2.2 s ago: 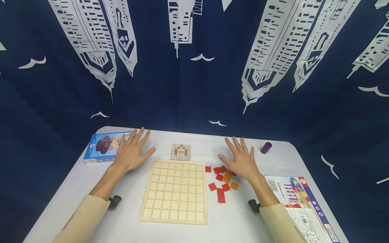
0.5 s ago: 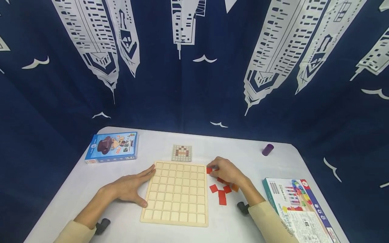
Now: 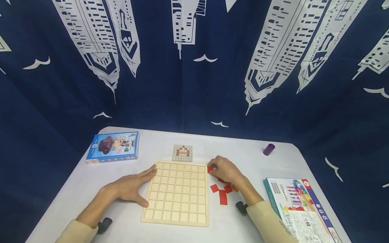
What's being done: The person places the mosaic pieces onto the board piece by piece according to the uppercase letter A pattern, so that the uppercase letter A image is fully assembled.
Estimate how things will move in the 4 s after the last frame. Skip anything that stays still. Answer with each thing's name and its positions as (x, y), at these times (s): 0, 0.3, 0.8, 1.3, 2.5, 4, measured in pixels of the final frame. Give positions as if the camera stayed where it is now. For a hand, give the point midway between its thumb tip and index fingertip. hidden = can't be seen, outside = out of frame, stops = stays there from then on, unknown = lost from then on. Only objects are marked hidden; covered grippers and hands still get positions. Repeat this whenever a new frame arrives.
red square mosaic tile: (210, 169) (210, 170) (210, 171) (201, 169) (181, 167) (181, 167)
right hand: (213, 171) (213, 171) (213, 170) (204, 167) (186, 165) (188, 166)

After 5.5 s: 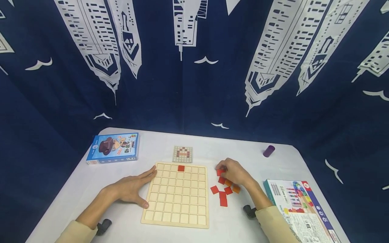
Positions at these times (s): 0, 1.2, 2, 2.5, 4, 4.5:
red square mosaic tile: (219, 173) (215, 171) (199, 169) (189, 168) (173, 174) (173, 174)
right hand: (223, 173) (218, 170) (202, 167) (192, 166) (177, 173) (177, 175)

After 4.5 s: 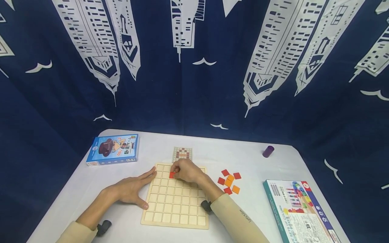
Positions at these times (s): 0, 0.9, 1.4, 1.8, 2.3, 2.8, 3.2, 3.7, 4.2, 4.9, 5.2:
red square mosaic tile: (226, 173) (226, 173) (226, 173) (226, 173) (226, 173) (226, 173) (225, 172) (226, 172) (225, 172) (205, 175) (195, 175)
right hand: (177, 175) (176, 176) (176, 176) (185, 175) (212, 171) (228, 173) (228, 174) (228, 173) (228, 172) (210, 173) (201, 174)

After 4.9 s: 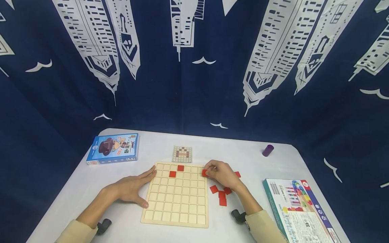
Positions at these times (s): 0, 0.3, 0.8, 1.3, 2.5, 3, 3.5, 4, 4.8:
red square mosaic tile: (205, 173) (195, 174) (190, 174) (188, 175) stops
right hand: (210, 172) (200, 173) (195, 173) (192, 174) (191, 175) (191, 175) (193, 176) (205, 178) (216, 187)

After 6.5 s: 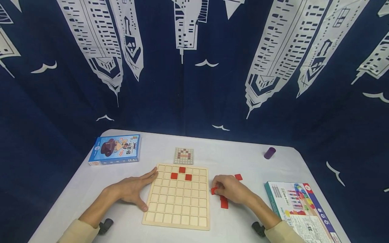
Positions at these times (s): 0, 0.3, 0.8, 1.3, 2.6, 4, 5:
red square mosaic tile: (214, 190) (212, 190) (207, 187) (194, 181) (166, 182) stops
right hand: (218, 191) (216, 190) (211, 187) (199, 180) (171, 182) (171, 181) (217, 179)

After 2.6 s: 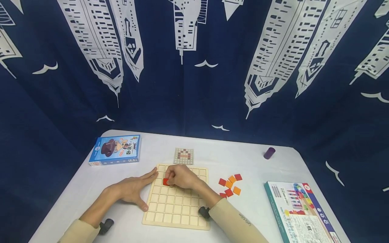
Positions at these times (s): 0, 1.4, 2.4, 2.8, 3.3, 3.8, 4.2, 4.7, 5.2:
red square mosaic tile: (222, 182) (222, 182) (222, 182) (222, 182) (221, 181) (219, 180) (219, 180) (218, 179) (211, 179)
right hand: (171, 182) (171, 181) (216, 179) (225, 181) (225, 182) (223, 181) (222, 180) (221, 180) (215, 178)

